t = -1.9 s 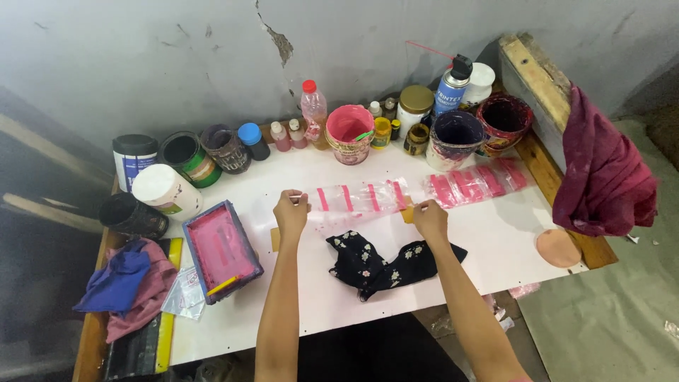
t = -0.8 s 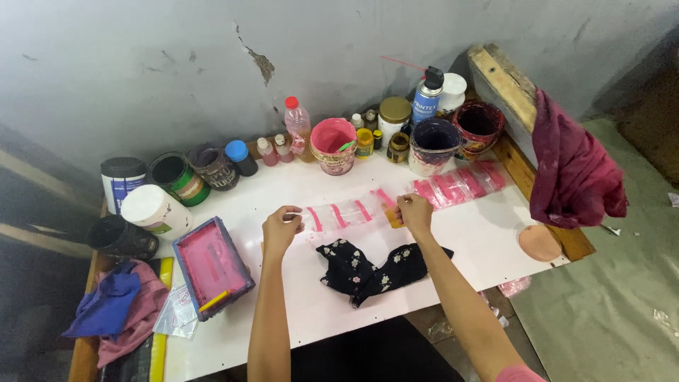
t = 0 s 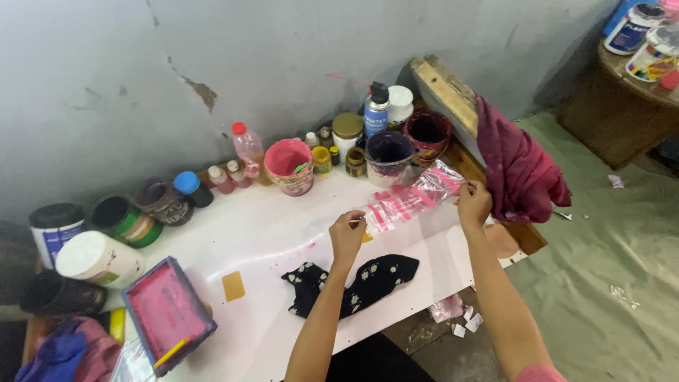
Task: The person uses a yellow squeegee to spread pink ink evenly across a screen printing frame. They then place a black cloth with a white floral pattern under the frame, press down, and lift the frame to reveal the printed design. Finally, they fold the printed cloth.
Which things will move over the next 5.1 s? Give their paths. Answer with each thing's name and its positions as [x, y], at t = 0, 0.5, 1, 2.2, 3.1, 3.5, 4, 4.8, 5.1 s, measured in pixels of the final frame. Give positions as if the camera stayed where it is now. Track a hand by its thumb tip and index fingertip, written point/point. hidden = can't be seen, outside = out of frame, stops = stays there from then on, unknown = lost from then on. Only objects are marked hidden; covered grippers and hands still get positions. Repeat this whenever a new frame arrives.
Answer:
black floral cloth: [359, 286] [359, 286] [359, 286] [272, 282] [336, 265] [296, 271] [333, 252] [345, 248] [320, 293]
left hand: [363, 221]/[363, 214] [370, 206]/[369, 195] [368, 209]/[365, 199] [265, 279]/[257, 277] [289, 280]/[293, 280] [269, 291]/[272, 285] [274, 281]/[273, 275] [266, 280]/[266, 276] [256, 284]/[257, 276]
right hand: [462, 184]/[461, 183] [465, 175]/[466, 174] [464, 186]/[458, 187] [273, 284]/[257, 263] [342, 249]/[339, 232] [266, 261]/[271, 240] [309, 228]/[310, 211] [320, 226]/[340, 204] [264, 283]/[257, 258]

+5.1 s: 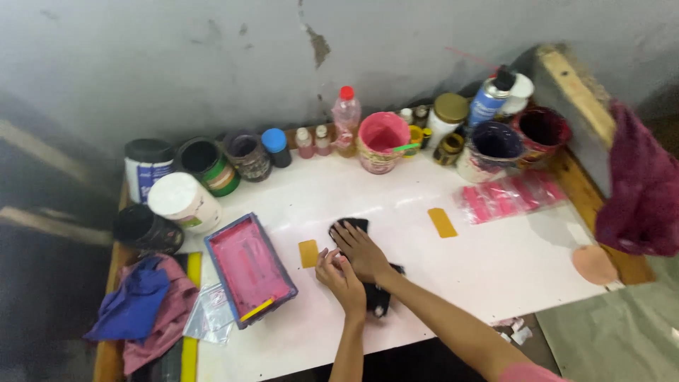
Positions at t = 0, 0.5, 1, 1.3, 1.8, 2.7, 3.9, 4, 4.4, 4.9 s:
black floral cloth: [369, 274] [344, 211] [393, 273] [408, 309] [442, 288] [336, 243] [403, 239] [407, 251] [397, 225] [367, 279]
left hand: [342, 260]/[340, 251] [348, 256]/[341, 249] [383, 264]/[369, 261] [384, 303]/[367, 305] [360, 291]/[346, 300] [357, 306]/[351, 297] [356, 301]/[350, 293] [355, 301]/[349, 292] [354, 300]/[349, 292] [353, 298]/[342, 287]
right hand: [338, 257]/[332, 231] [319, 189]/[324, 167] [379, 250]/[377, 230] [428, 263]/[422, 260] [518, 224]/[511, 231] [314, 253]/[308, 231] [399, 243]/[395, 223] [409, 248]/[414, 231] [403, 180]/[420, 165] [354, 256]/[339, 229]

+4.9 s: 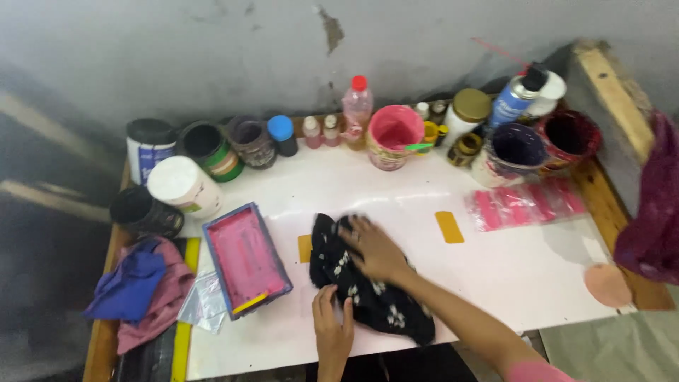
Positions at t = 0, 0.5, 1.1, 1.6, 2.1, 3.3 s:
black floral cloth: [363, 280] [367, 267] [321, 248] [375, 279] [327, 253] [436, 285]
left hand: [346, 300]/[335, 287] [346, 300]/[345, 294] [346, 300]/[344, 293] [347, 299]/[345, 291] [344, 302]/[344, 304] [364, 318]/[357, 329]
right hand: [352, 255]/[339, 226] [367, 250]/[366, 220] [292, 218]/[288, 193] [375, 271]/[365, 245] [284, 239]/[281, 213] [426, 263]/[445, 236]

